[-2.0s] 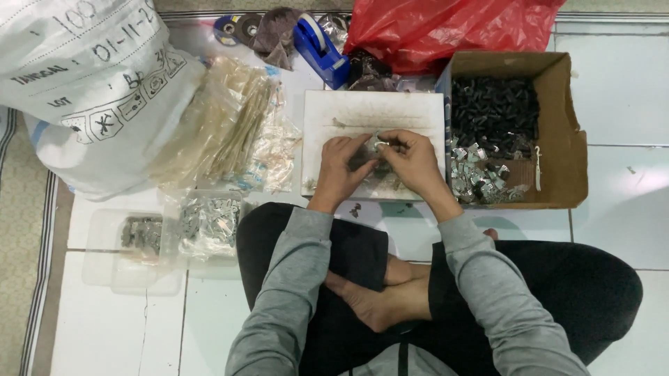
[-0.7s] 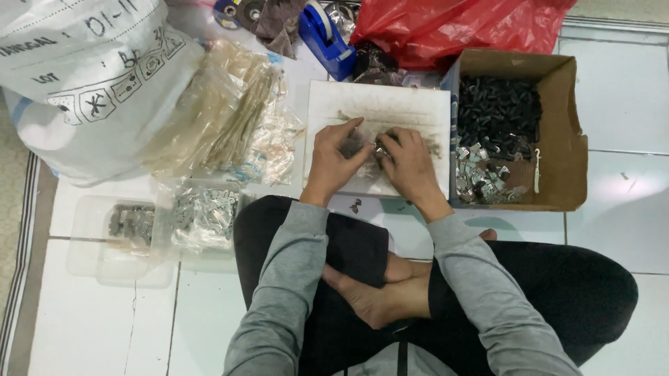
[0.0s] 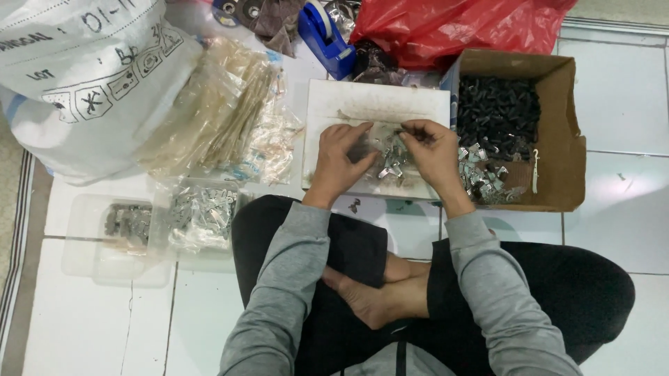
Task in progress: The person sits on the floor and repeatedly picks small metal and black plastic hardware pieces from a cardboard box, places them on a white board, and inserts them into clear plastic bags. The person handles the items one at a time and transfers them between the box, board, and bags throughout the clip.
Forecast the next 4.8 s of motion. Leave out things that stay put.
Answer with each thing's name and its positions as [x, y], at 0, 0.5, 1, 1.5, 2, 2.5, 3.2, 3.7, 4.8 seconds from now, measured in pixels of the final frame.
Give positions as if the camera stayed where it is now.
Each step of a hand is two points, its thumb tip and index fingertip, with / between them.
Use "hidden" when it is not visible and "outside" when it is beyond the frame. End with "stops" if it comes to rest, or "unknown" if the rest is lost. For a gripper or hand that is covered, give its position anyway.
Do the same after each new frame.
left hand: [378, 154]/[373, 123] [379, 159]/[378, 127] [381, 153]/[376, 127] [382, 165]/[377, 129] [382, 166]/[381, 126] [375, 148]/[358, 123] [376, 160]/[370, 127] [379, 156]/[372, 126] [382, 158]/[377, 128]
right hand: [400, 138]/[403, 126] [386, 142]/[389, 132] [397, 139]/[395, 126] [385, 155]/[392, 146] [385, 151]/[390, 131] [381, 185]/[403, 143] [380, 159]/[385, 134] [388, 154]/[389, 141] [395, 145]/[390, 131]

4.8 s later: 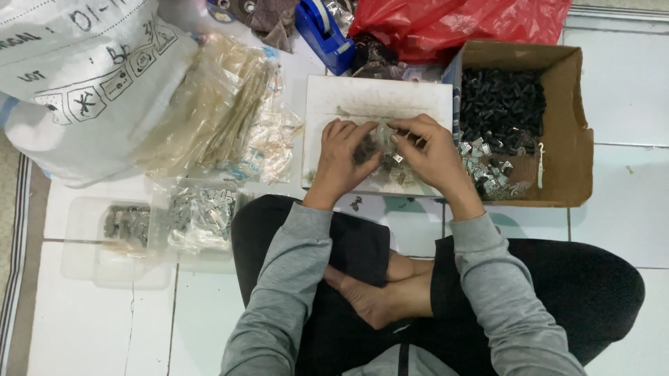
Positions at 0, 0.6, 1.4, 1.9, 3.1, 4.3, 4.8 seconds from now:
small clear plastic bag of hardware: [370, 144] [353, 139] [367, 146] stops
bunch of small metal brackets: [393, 165] [390, 151] [389, 151] [392, 154] [389, 164] [389, 150] [387, 166]
left hand: [382, 154]/[376, 124] [370, 144]/[358, 115] [377, 156]/[372, 127] stops
right hand: [395, 141]/[390, 127] [398, 169]/[408, 130] [388, 153]/[389, 139] [408, 133]/[404, 126] [398, 133]/[398, 119] [385, 152]/[391, 137] [397, 140]/[401, 127]

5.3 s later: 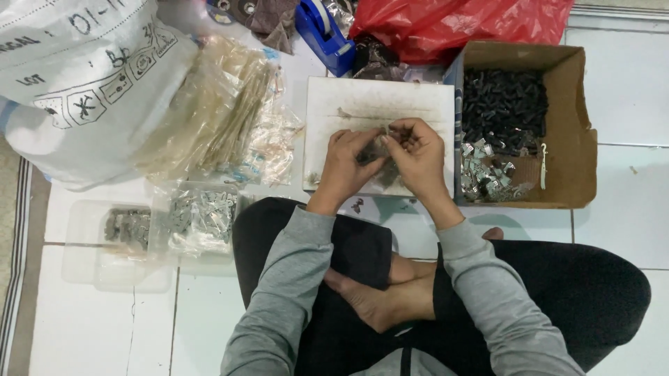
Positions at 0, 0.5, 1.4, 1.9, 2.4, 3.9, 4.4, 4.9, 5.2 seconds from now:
bunch of small metal brackets: [389, 173] [389, 173] [393, 151] [400, 146] [405, 146] [398, 159] [394, 155] [390, 159] [392, 165]
right hand: [382, 138]/[389, 127] [389, 137]/[389, 131] [394, 174]/[400, 124] [392, 151]/[398, 137] [404, 128]/[417, 119] [399, 169]/[407, 151] [398, 161]/[399, 151] [397, 159]/[396, 153] [407, 140]/[407, 134]

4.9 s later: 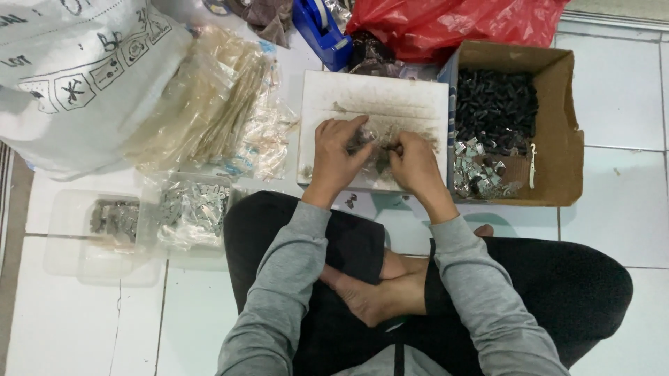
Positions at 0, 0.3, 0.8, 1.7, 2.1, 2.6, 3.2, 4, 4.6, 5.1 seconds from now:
small clear plastic bag of hardware: [363, 139] [367, 141] [372, 148] [363, 141] [366, 144] [365, 142] [374, 148] [366, 157] stops
left hand: [374, 145]/[368, 117] [377, 149]/[374, 121] [384, 153]/[383, 124] [377, 147]/[371, 118] [379, 153]/[375, 120] [383, 147]/[376, 118] [374, 146]/[380, 128] [364, 150]/[365, 122] [363, 149]/[366, 141] [362, 147]/[362, 143]
right hand: [394, 154]/[392, 147] [405, 134]/[404, 128] [382, 148]/[385, 145] [393, 162]/[398, 150] [398, 138]/[397, 132] [395, 146]/[392, 137] [384, 138]/[376, 113] [371, 150]/[365, 147] stops

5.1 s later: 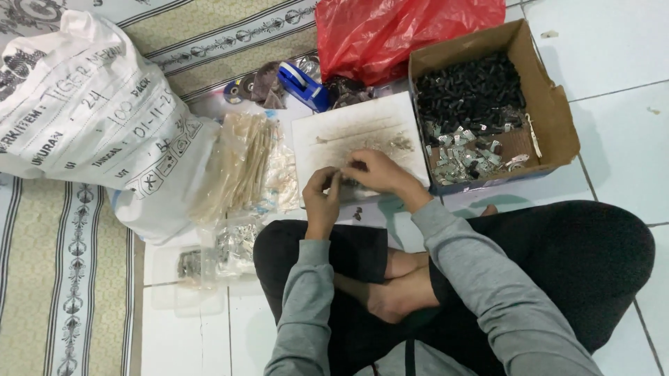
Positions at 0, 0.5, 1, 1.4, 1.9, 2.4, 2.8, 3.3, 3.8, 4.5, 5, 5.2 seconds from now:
small clear plastic bag of hardware: [346, 181] [347, 180] [351, 174] [351, 172] [351, 167] [350, 170] [347, 169] [359, 168] [292, 185] [174, 262] [179, 270] [179, 270]
left hand: [338, 174]/[338, 171] [327, 179]/[332, 181] [329, 177]/[334, 172] [333, 179]/[335, 177] [329, 179]/[333, 177] [331, 177]/[333, 176] [331, 175]/[333, 174] [340, 176]/[341, 172] [264, 199]/[267, 195] [176, 273]/[176, 273] [219, 224]/[195, 222] [344, 203]/[334, 186]
right hand: [346, 171]/[347, 170] [353, 179]/[356, 151] [366, 151]/[367, 134] [362, 151]/[363, 132] [358, 162]/[362, 144] [353, 181]/[352, 149] [350, 184]/[349, 154] [366, 179]/[360, 152] [312, 175]/[312, 163] [173, 263]/[157, 253] [251, 216]/[241, 209] [352, 194]/[340, 183]

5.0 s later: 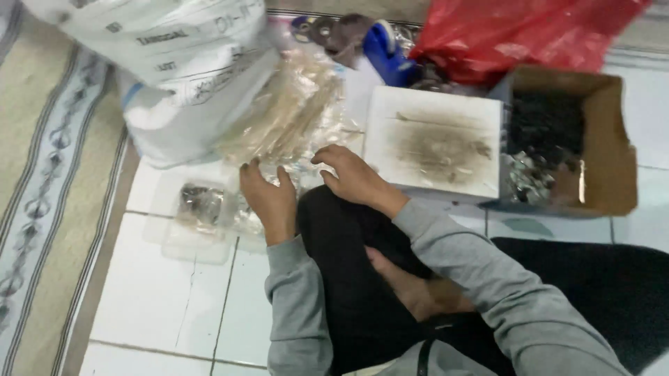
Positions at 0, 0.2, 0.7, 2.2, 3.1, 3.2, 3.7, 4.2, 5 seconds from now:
bunch of small metal brackets: hidden hidden [545, 194] [532, 188] [542, 188] [540, 189] [544, 191] [532, 188] [548, 177]
left hand: [281, 170]/[257, 160] [422, 186]/[415, 166] [520, 196]/[527, 184] [522, 194]/[521, 197] [537, 197]/[529, 189] [533, 197]/[526, 189] [538, 198]/[531, 194] [528, 194]/[526, 193] [542, 176]/[537, 178]
right hand: [324, 171]/[313, 161] [438, 180]/[424, 165] [562, 208]/[558, 200] [532, 212]/[523, 199] [548, 199]/[542, 190] [547, 200]/[543, 191] [552, 200]/[545, 193] [551, 207]/[547, 201] [554, 180]/[551, 181]

